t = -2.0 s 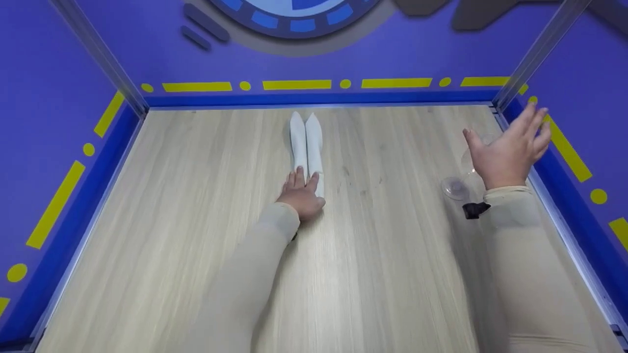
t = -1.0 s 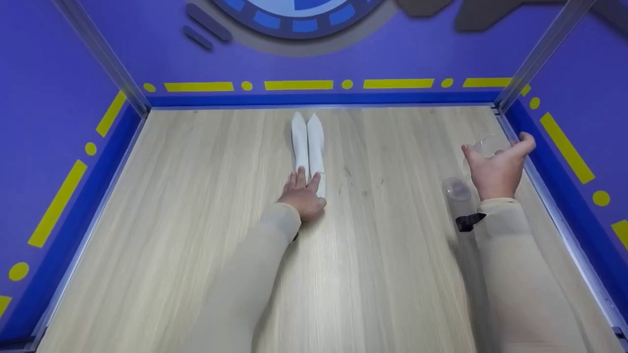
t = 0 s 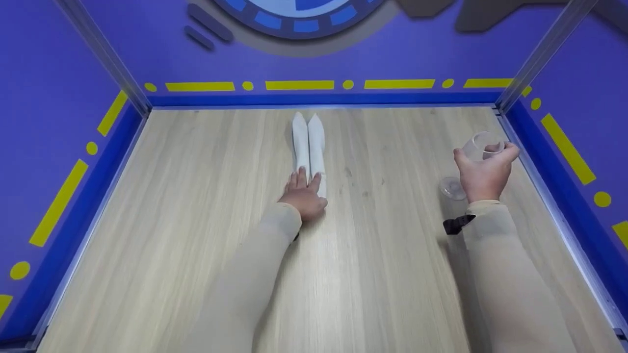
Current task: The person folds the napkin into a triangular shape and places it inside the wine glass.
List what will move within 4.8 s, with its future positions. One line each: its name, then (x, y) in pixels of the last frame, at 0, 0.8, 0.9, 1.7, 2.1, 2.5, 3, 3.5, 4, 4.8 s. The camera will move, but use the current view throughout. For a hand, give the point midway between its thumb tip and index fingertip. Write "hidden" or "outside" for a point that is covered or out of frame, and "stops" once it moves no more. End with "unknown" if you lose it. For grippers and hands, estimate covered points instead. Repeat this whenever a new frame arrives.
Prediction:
clear wine glass: (473, 162) (421, 150) (413, 148) (370, 147) (360, 149) (355, 150) stops
right hand: (477, 149) (424, 137) (416, 137) (372, 136) (361, 137) (357, 139) (356, 140) (355, 141) (363, 153) (358, 190)

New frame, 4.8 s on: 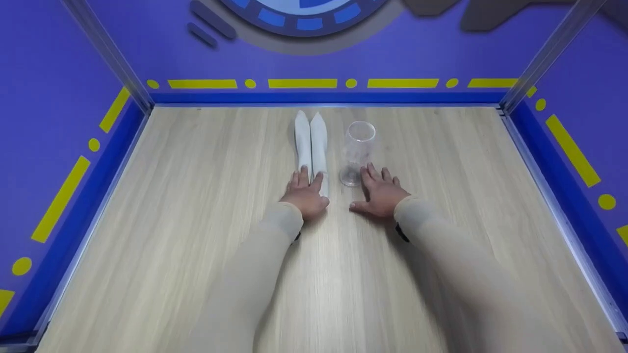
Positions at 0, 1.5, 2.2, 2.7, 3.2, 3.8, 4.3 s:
white folded cloth napkin: (311, 161) (310, 160) (306, 160) (303, 162) (303, 164) (295, 162) (287, 156)
left hand: (326, 189) (326, 183) (319, 181) (317, 182) (319, 181) (309, 181) (310, 166)

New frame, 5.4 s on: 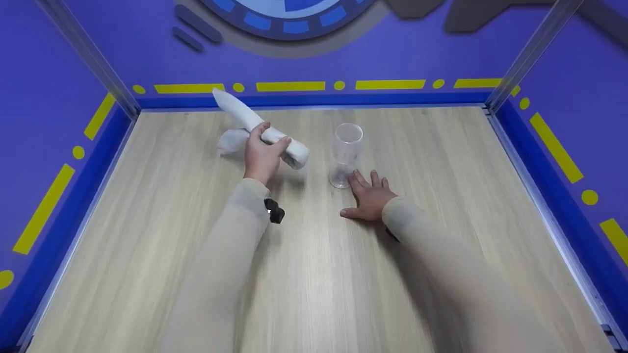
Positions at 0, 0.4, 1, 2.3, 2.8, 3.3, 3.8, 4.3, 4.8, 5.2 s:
white folded cloth napkin: (261, 135) (264, 128) (272, 112) (301, 94) (309, 93) (312, 94) (312, 96) stops
left hand: (283, 134) (284, 125) (292, 110) (328, 98) (339, 103) (343, 105) (342, 109) (346, 109) (346, 113) (349, 115)

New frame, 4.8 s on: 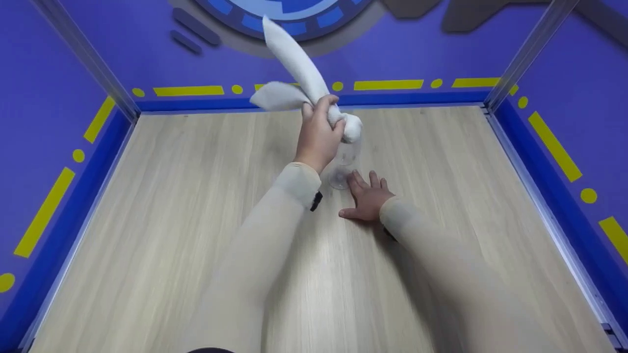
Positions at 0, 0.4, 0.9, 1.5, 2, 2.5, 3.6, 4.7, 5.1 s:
white folded cloth napkin: (314, 96) (313, 98) (311, 97) (320, 97) (325, 97) (329, 99) (333, 106) (334, 114) (333, 115)
left hand: (344, 114) (347, 116) (348, 118) (354, 123) (356, 124) (358, 127) (358, 128) (352, 123) (351, 121)

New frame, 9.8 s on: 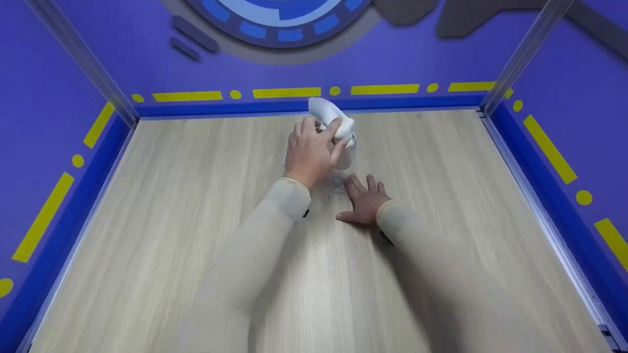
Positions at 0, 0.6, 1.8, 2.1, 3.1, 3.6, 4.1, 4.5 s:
left hand: (347, 133) (324, 129) (325, 136) (325, 139) stops

